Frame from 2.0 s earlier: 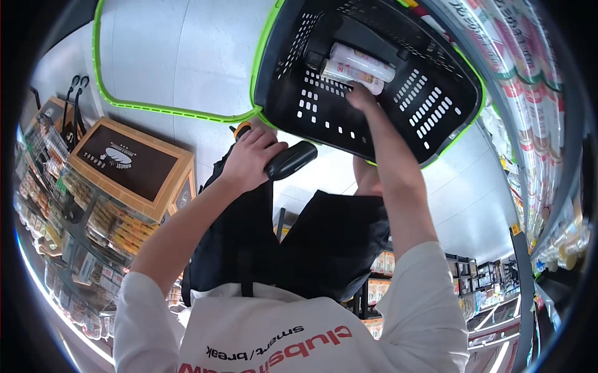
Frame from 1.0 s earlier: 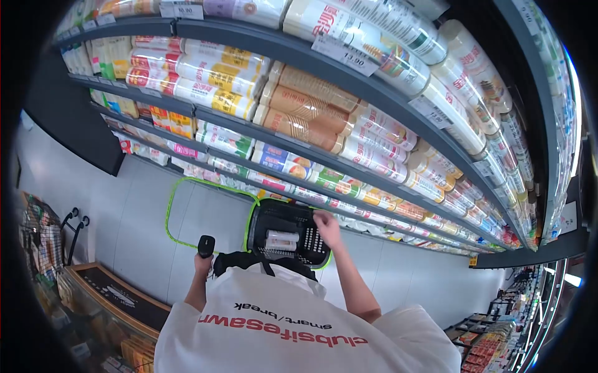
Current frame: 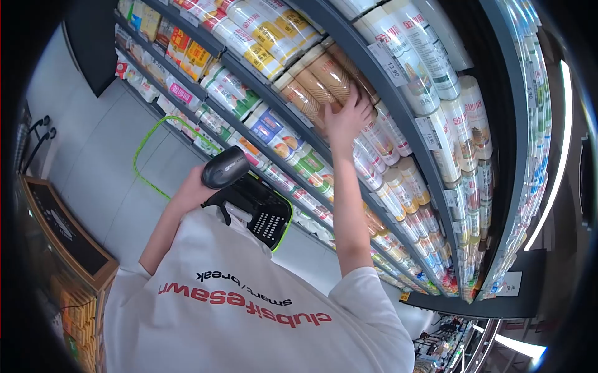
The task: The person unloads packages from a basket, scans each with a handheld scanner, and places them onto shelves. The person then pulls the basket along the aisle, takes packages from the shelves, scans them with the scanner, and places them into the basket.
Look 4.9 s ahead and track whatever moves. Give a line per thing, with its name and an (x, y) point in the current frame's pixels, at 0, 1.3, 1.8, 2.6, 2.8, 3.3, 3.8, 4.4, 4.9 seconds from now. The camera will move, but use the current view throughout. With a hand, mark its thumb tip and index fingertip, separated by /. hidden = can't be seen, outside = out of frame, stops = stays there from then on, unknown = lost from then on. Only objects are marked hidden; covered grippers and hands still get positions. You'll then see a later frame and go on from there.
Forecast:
black handheld barcode scanner: (224, 168) (209, 185) (242, 215) (254, 211) (250, 202) (224, 222) (214, 228) (225, 222) (246, 196)
brown cylindrical noodle pack: (335, 82) (278, 192) (298, 213) (298, 209) (278, 213) (259, 228) (251, 219) (254, 205) (254, 205)
left hand: (225, 186)/(223, 169) (215, 204)/(211, 187) (231, 228)/(229, 218) (244, 223)/(242, 214) (242, 214)/(241, 206) (221, 232)/(218, 223) (215, 237)/(211, 227) (222, 231)/(219, 223) (244, 210)/(242, 200)
right hand: (329, 103)/(355, 85) (279, 188)/(284, 174) (310, 207)/(311, 195) (314, 204)/(308, 195) (296, 207)/(289, 205) (266, 223)/(259, 226) (255, 215)/(249, 220) (253, 245)/(251, 247) (274, 255)/(272, 256)

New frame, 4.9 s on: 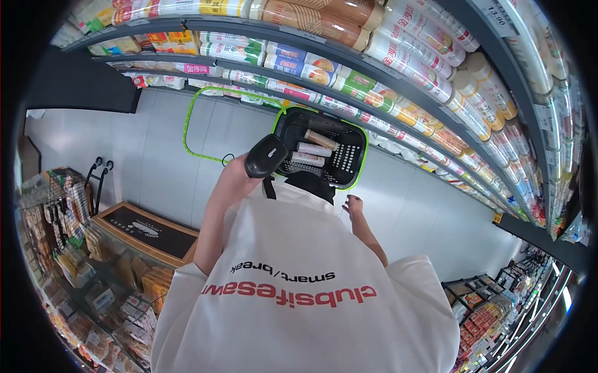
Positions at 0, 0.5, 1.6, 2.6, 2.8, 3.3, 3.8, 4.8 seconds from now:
black handheld barcode scanner: (265, 156) (254, 157) (250, 167) (245, 166) (251, 162) (275, 185) (275, 170) (272, 184)
brown cylindrical noodle pack: (327, 3) (327, 3) outside (332, 140) (323, 148) (331, 156) (335, 146) (325, 179)
left hand: (267, 173)/(263, 162) (253, 177)/(251, 163) (249, 187)/(246, 173) (247, 183)/(244, 170) (254, 182)/(252, 171) (270, 201)/(269, 185) (270, 185)/(268, 177) (264, 191)/(265, 183)
right hand: (347, 195)/(346, 196) (344, 105)/(347, 99) (311, 23)/outside (350, 132)/(321, 111) (339, 139)/(323, 131) (333, 151)/(344, 144) (338, 142)/(346, 138) (331, 170)/(327, 175)

